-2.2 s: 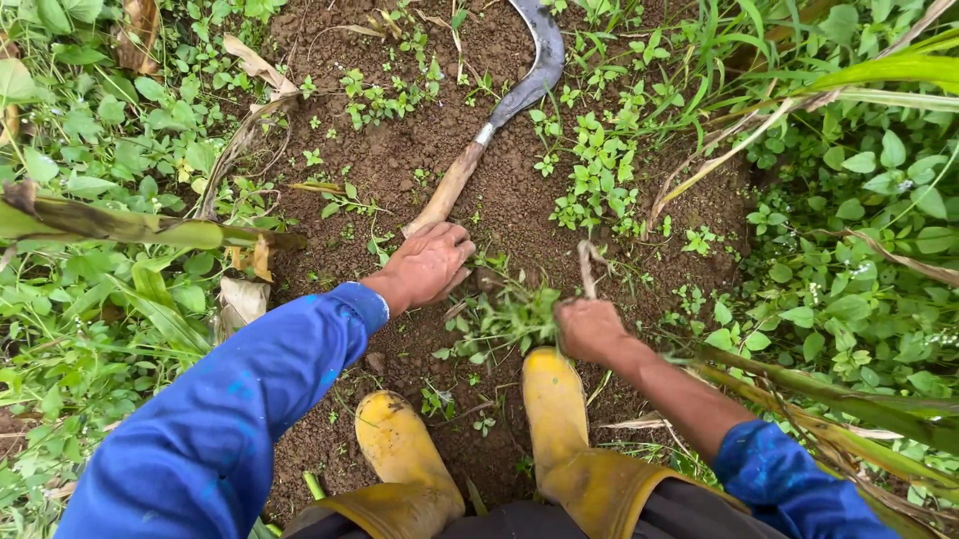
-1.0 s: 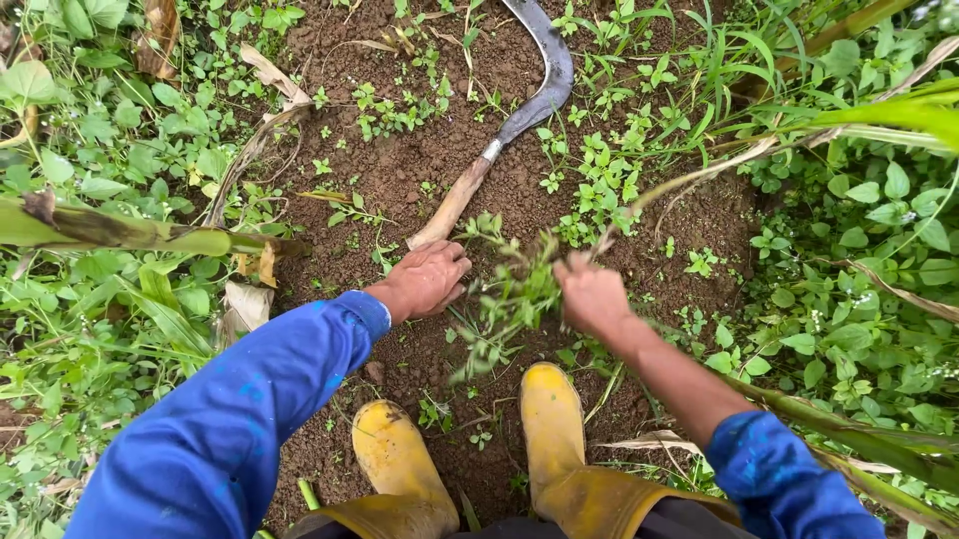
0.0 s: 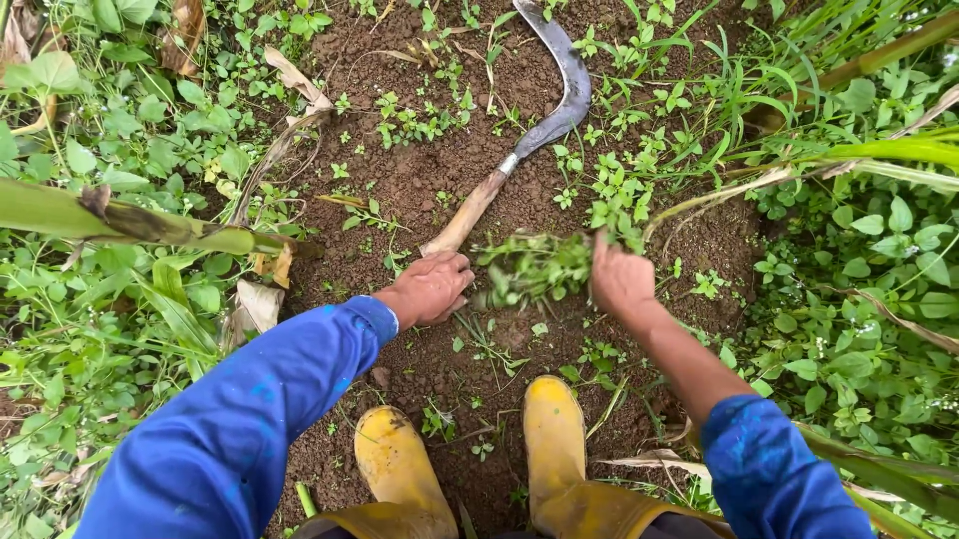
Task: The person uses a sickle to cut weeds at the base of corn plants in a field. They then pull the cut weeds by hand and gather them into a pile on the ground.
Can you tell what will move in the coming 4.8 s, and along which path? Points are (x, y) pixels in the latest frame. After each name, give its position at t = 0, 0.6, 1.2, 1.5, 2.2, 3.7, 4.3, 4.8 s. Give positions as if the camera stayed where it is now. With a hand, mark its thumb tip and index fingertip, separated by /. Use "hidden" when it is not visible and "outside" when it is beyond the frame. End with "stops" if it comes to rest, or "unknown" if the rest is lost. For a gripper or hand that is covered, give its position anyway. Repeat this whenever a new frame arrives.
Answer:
bunch of small leafy weeds: (536, 269) (522, 309) (538, 259) (543, 245) (514, 234) (560, 232) (534, 299) (581, 245)
left hand: (464, 298)/(462, 281) (462, 301)/(462, 279) (460, 304)/(460, 283) (459, 303)/(459, 282) (457, 302)/(455, 286) (454, 303)/(452, 290) (465, 301)/(464, 289) (484, 308)/(483, 295)
right hand: (606, 269)/(604, 242) (576, 296)/(566, 282) (601, 238)/(588, 225) (600, 236)/(601, 236) (574, 214)/(571, 205) (634, 224)/(630, 206) (593, 322)/(585, 303) (643, 256)/(642, 247)

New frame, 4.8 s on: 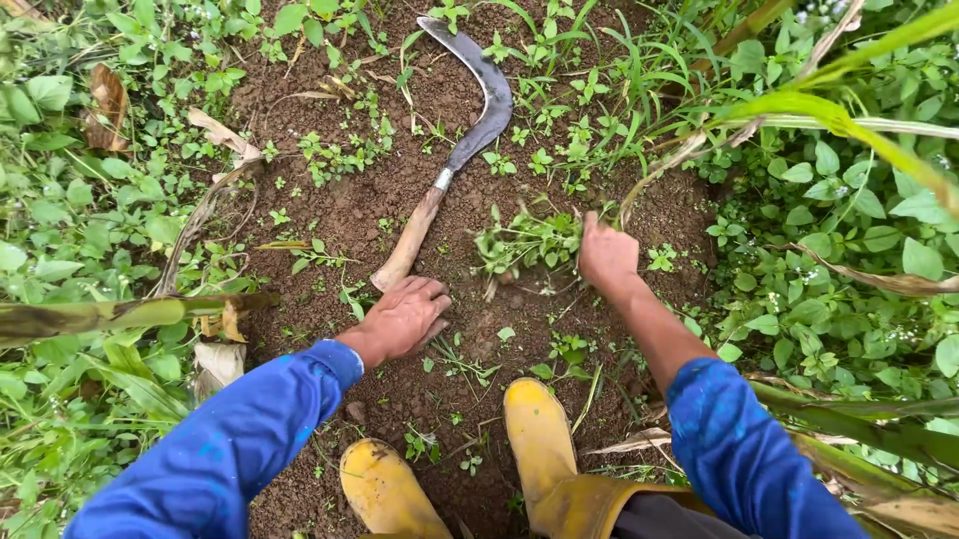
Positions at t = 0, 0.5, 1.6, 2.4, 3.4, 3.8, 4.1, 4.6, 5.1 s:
bunch of small leafy weeds: (532, 243) (524, 279) (601, 240) (558, 296) (558, 279) (528, 238) stops
long dry corn leaf: (659, 168) (659, 168) (659, 168) (659, 168) (659, 168) (684, 171) (702, 160) (659, 172) (700, 127)
left hand: (444, 324)/(442, 311) (437, 334)/(434, 328) (438, 338)/(435, 334) stops
right hand: (594, 242)/(593, 232) (580, 285)/(582, 283) (644, 274)/(647, 294) (623, 319)/(626, 320) (613, 292)/(614, 246) (680, 185)/(694, 185) (695, 119)/(712, 106) (615, 224)/(603, 239) (680, 153)/(709, 132)

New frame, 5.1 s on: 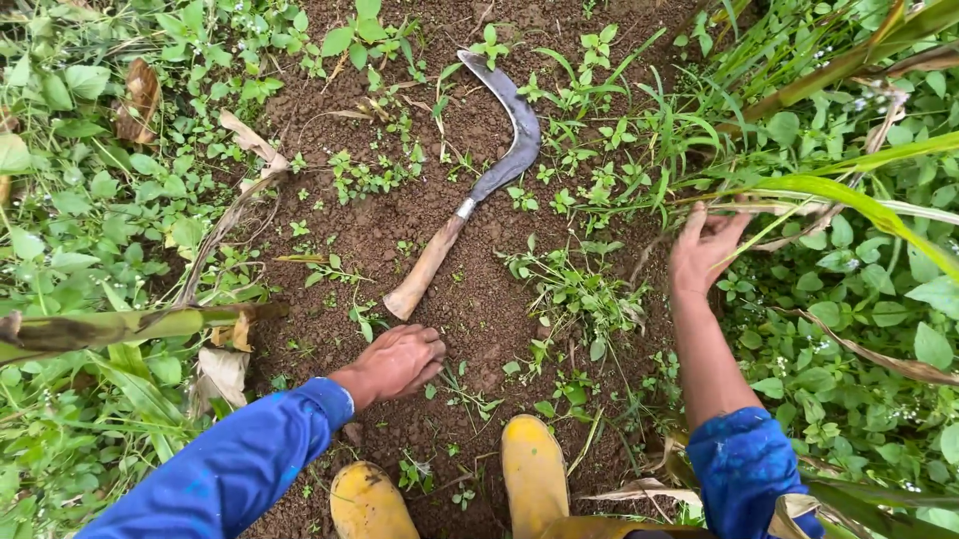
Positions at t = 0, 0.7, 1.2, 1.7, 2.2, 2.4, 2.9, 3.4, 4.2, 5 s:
bunch of small leafy weeds: (581, 293) (581, 293) (581, 293) (581, 293) (581, 293) (581, 293) (581, 293) (581, 293) (581, 293) (576, 353)
long dry corn leaf: (742, 208) (698, 252) stops
left hand: (439, 363)/(435, 366) (436, 367)/(430, 367) (429, 362)/(425, 365) (433, 357)/(431, 364) (428, 357)/(425, 363) (430, 358)/(428, 363) (427, 360)/(423, 363) (424, 356)/(421, 358) (429, 356)/(425, 355) (418, 374)/(413, 369)
right hand: (701, 211)/(732, 195) (595, 237)/(590, 220) (624, 218)/(636, 224) (543, 303)/(563, 313) (563, 248)/(563, 253) (580, 224)/(597, 202) (552, 225)/(557, 209) (515, 274)/(530, 274) (525, 310)/(542, 267) (577, 355)/(582, 326)

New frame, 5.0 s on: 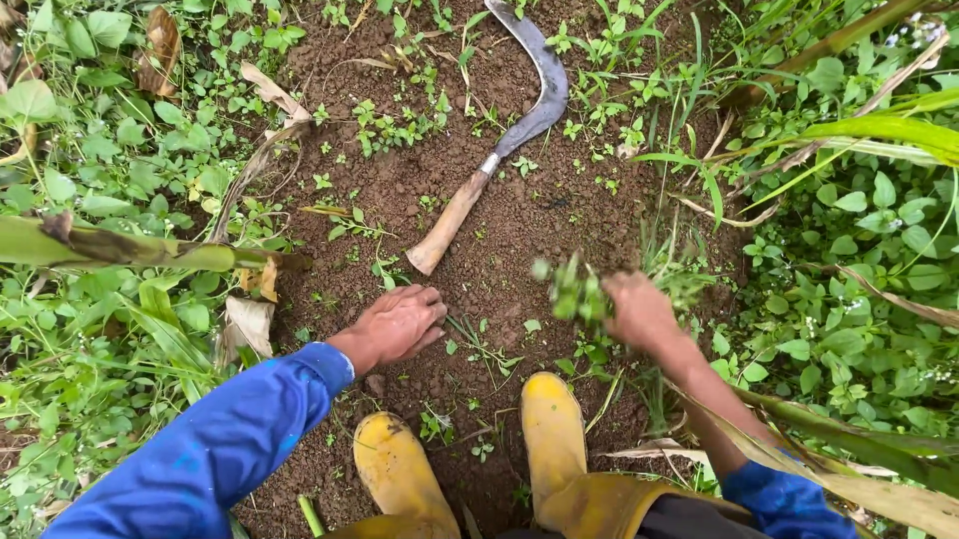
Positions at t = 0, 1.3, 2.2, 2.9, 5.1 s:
bunch of small leafy weeds: (607, 295) (593, 324) (189, 363) outside hidden
left hand: (441, 326)/(435, 322) (427, 345)/(419, 330) (305, 381)/(309, 375) (301, 437)/(306, 428) (243, 421)/(220, 417)
right hand: (598, 314)/(604, 286) (586, 336)/(630, 310) (387, 294)/(352, 247) (281, 376)/(317, 354) unknown

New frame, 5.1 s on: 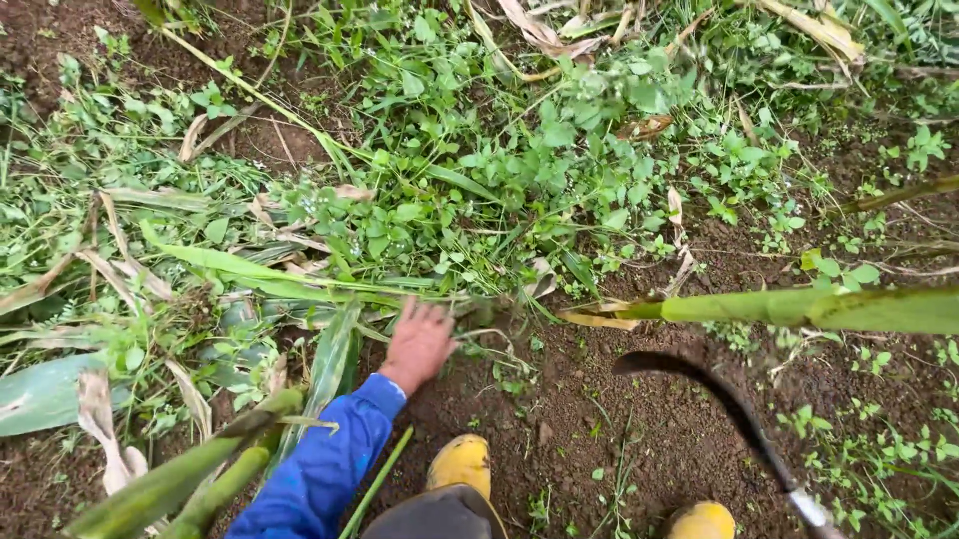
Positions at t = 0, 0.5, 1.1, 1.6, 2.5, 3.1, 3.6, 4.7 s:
sickle with wooden handle: hidden (642, 263) (522, 286) (493, 305) (549, 259) (537, 236) (482, 277) (457, 285)
heap of tangled green weeds: (465, 232) (465, 232) (416, 243) (407, 251) (438, 251) (433, 244) (415, 240) (400, 247)
left hand: (460, 348)/(447, 325) (426, 319)/(415, 298) (426, 331)/(404, 309) (426, 338)/(406, 311) (453, 326)/(440, 308) (459, 336)/(437, 305) (462, 339)/(437, 297) (454, 346)/(433, 301)

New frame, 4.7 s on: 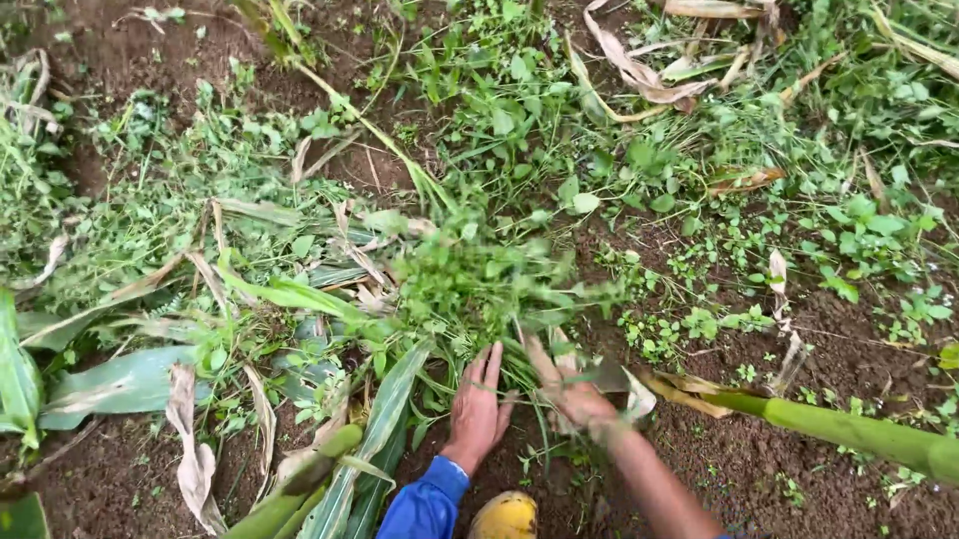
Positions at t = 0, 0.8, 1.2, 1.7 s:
sickle with wooden handle: (521, 329) (554, 270) (552, 375) (655, 389)
heap of tangled green weeds: (468, 281) (471, 289) (485, 289) (503, 266)
left hand: (512, 394)/(496, 346) (518, 388)/(502, 342) (510, 370)/(511, 324) (505, 324)/(480, 277)
right hand: (535, 381)/(531, 348) (532, 350)/(537, 354) (575, 475)/(577, 456) (668, 501)/(691, 474)

